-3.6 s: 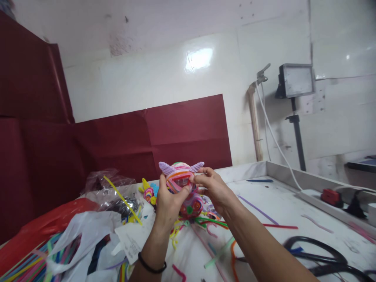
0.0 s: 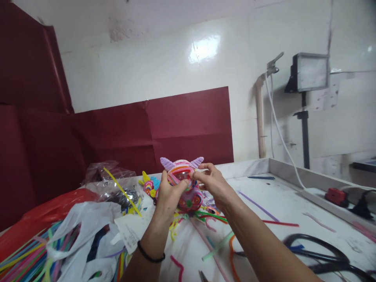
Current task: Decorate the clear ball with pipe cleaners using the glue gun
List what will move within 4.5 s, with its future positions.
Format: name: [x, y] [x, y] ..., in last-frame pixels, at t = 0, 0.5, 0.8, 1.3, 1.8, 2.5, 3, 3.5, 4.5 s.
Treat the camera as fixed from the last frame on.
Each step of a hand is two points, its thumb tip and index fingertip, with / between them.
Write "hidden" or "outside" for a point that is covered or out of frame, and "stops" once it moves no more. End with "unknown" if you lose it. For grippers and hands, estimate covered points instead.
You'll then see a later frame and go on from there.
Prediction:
clear ball decorated with pink pipe cleaners and purple horns: [182, 178] [182, 177] [183, 177] [183, 177] [184, 175] [184, 175] [185, 175] [186, 174] [188, 171]
left hand: [188, 178]/[179, 170] [188, 178]/[178, 170] [188, 177]/[178, 170] [185, 176]/[179, 170] [192, 180]/[179, 166] [190, 178]/[181, 169] [192, 179]/[182, 168] [189, 179]/[174, 164] [187, 175]/[181, 167]

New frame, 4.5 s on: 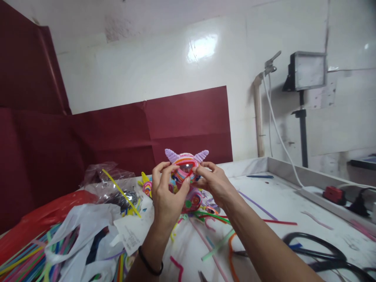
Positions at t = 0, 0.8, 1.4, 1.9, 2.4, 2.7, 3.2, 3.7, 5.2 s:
clear ball decorated with pink pipe cleaners and purple horns: [186, 172] [181, 177] [181, 177] [179, 179] [179, 183] [179, 184] [179, 185] [179, 184] [179, 187]
left hand: [185, 176]/[179, 168] [184, 174]/[178, 171] [186, 174]/[178, 171] [184, 174]/[175, 172] [182, 176]/[172, 174] [183, 177]/[171, 174] [183, 180]/[166, 175] [183, 179]/[167, 175] [179, 186]/[176, 173]
right hand: [191, 170]/[198, 165] [187, 177]/[193, 168] [187, 178]/[192, 168] [185, 179]/[192, 169] [184, 183]/[190, 173] [184, 184]/[190, 175] [184, 185]/[190, 176] [183, 187]/[189, 177] [184, 189]/[187, 178]

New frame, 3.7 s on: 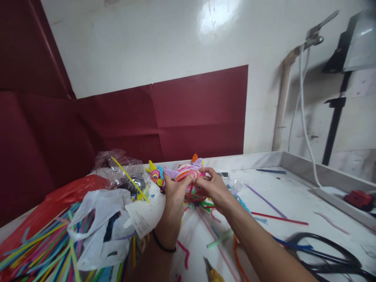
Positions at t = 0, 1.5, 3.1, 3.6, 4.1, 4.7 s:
clear ball decorated with pink pipe cleaners and purple horns: [187, 177] [188, 181] [191, 187] stops
left hand: [192, 173]/[175, 167] [189, 181]/[185, 167] [196, 193]/[192, 181] [196, 192]/[192, 183] [194, 188]/[192, 178] [194, 188]/[191, 178]
right hand: [192, 182]/[198, 171] [194, 185]/[197, 172] [200, 197]/[198, 174] [200, 196]/[198, 175] stops

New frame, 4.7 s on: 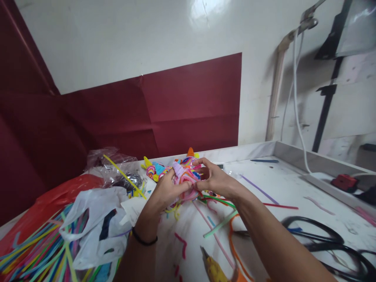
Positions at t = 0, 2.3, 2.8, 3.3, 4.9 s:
clear ball decorated with pink pipe cleaners and purple horns: [186, 179] [178, 175] [176, 176] [183, 176] [184, 173]
yellow glue gun: [217, 272] hidden hidden [216, 197] hidden
left hand: [189, 182]/[186, 172] [176, 168]/[172, 158] [176, 169]/[171, 163] [185, 171]/[179, 161] [184, 169]/[180, 163]

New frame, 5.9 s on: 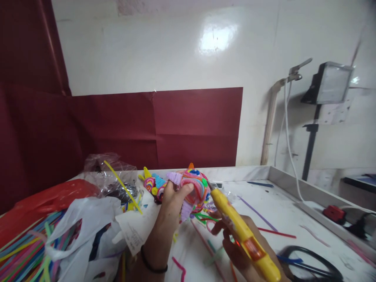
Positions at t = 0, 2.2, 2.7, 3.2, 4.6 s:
yellow glue gun: hidden [219, 238] [221, 239] [237, 239] [232, 237]
left hand: [192, 182]/[185, 170] [197, 190]/[191, 183] [194, 189]/[191, 182] [196, 183]/[188, 170] [198, 184]/[188, 170]

